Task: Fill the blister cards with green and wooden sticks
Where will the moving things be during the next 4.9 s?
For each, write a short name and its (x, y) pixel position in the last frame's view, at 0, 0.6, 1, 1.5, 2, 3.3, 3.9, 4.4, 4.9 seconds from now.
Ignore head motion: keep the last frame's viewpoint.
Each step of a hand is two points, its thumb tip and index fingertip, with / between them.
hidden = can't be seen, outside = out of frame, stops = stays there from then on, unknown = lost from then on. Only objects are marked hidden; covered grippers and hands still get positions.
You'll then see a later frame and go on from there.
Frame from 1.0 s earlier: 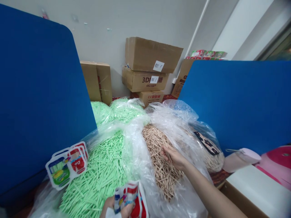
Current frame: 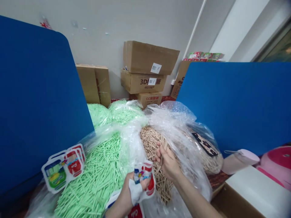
red and green printed pouch: (144, 176) (139, 177) (139, 175) (139, 173) (133, 180) outside outside (110, 207) (105, 196)
bunch of wooden sticks: (162, 151) (155, 153) (148, 159) hidden hidden hidden hidden hidden hidden
bunch of green sticks: hidden hidden hidden hidden hidden hidden (100, 179) (104, 164) (110, 159)
left hand: (152, 180)/(149, 181) (143, 176)/(141, 182) unknown
right hand: (161, 147)/(157, 146) (152, 152)/(148, 152) (146, 158)/(146, 147) (146, 163)/(140, 152) (137, 175)/(137, 170) (103, 175)/(102, 176) (100, 173)/(101, 175) (99, 151)/(99, 155) (104, 148)/(107, 151)

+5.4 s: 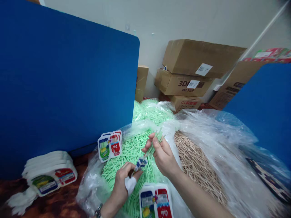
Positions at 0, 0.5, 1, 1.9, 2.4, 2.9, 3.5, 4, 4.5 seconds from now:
red and green printed pouch: (141, 164) (139, 163) (142, 154) (137, 159) (138, 161) (132, 160) (109, 148) stops
red and green printed pouch: (156, 203) (156, 203) (156, 203) (156, 203) (156, 203) (156, 203) (157, 206) (155, 186) (153, 187)
bunch of green sticks: (154, 143) (147, 148) hidden hidden hidden hidden hidden hidden hidden
left hand: (139, 171)/(135, 176) (141, 167)/(138, 172) (142, 163)/(141, 164) (136, 159)/(135, 161) (136, 160)/(137, 159) (127, 157)/(127, 154) (108, 142)/(100, 136) (155, 195)/(141, 162) (162, 192)/(155, 196)
right hand: (155, 138)/(149, 137) (145, 148)/(139, 146) (152, 138)/(148, 131) (144, 151)/(140, 152) (144, 152)/(140, 153) (146, 154)/(142, 145) (162, 187)/(162, 185) (161, 171)/(161, 175) (161, 178)/(164, 183)

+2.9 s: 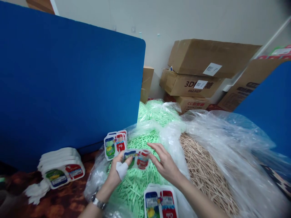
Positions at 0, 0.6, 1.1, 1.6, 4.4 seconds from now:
red and green printed pouch: (137, 159) (114, 147) stops
red and green printed pouch: (161, 204) (162, 207) (162, 186) (163, 187) hidden
left hand: (132, 156)/(132, 153) (114, 141)/(106, 135) (160, 195)/(146, 162) (167, 194)/(160, 197) unknown
right hand: (152, 154)/(147, 145) (167, 189)/(167, 186) (167, 172)/(166, 176) (166, 178)/(169, 184) (215, 193)/(211, 191)

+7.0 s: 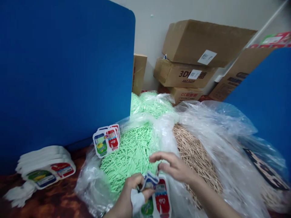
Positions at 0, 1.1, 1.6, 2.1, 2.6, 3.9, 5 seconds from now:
red and green printed pouch: (150, 182) (146, 181) (142, 158) (142, 153) (143, 151) (140, 153) (129, 151)
bunch of green sticks: hidden (145, 147) (162, 133) (156, 141) (149, 141) hidden hidden
left hand: (150, 190)/(143, 194) (144, 189)/(140, 193) (141, 162)/(138, 169) (142, 160)/(140, 167) (143, 156)/(140, 163) (144, 157)/(139, 153) (125, 150)/(124, 147)
right hand: (155, 161)/(149, 162) (140, 140)/(139, 145) (161, 131)/(156, 131) (149, 145)/(143, 139) (150, 141)/(148, 130) (147, 147)/(146, 146) (151, 157)/(148, 150)

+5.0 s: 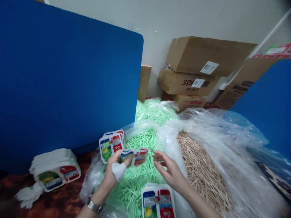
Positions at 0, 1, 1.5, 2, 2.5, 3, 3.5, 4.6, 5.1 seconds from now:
red and green printed pouch: (134, 157) (113, 146) stops
red and green printed pouch: (158, 204) (158, 182) (164, 186) (160, 183) (164, 187) (165, 187) (165, 187) (165, 191) (170, 190)
bunch of wooden sticks: hidden hidden hidden hidden hidden hidden hidden (198, 177) (208, 178)
right hand: (156, 165)/(152, 157) (162, 175)/(161, 178) (171, 178)/(175, 185) (202, 164)/(195, 159) (203, 182)/(203, 175) (197, 177)/(195, 170) (204, 175)/(201, 174) (197, 177)/(197, 177) (204, 166)/(198, 167)

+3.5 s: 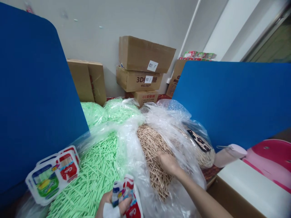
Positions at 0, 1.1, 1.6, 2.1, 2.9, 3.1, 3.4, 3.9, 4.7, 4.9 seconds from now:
red and green printed pouch: (123, 193) (125, 196) (129, 192) (128, 194) (136, 183) (139, 177) (142, 176) (142, 171) (139, 176) (128, 186)
bunch of wooden sticks: hidden (156, 162) (160, 160) (152, 165) (161, 160) (164, 150) (163, 144) (153, 155) hidden hidden
left hand: (131, 197)/(127, 202) (132, 200)/(129, 203) (136, 197)/(131, 203) (135, 198)/(131, 204) (142, 188)/(138, 194) (143, 182)/(141, 185) (144, 179)/(141, 185) (147, 171)/(145, 178) (139, 173)/(136, 176) (131, 183)/(125, 189)
right hand: (159, 158)/(158, 158) (155, 163)/(155, 162) (157, 152)/(154, 154) (149, 165)/(150, 164) (158, 148)/(156, 151) (164, 140)/(161, 143) (160, 144)/(156, 144) (152, 157)/(147, 154) (144, 163)/(141, 158) (126, 177)/(132, 176)

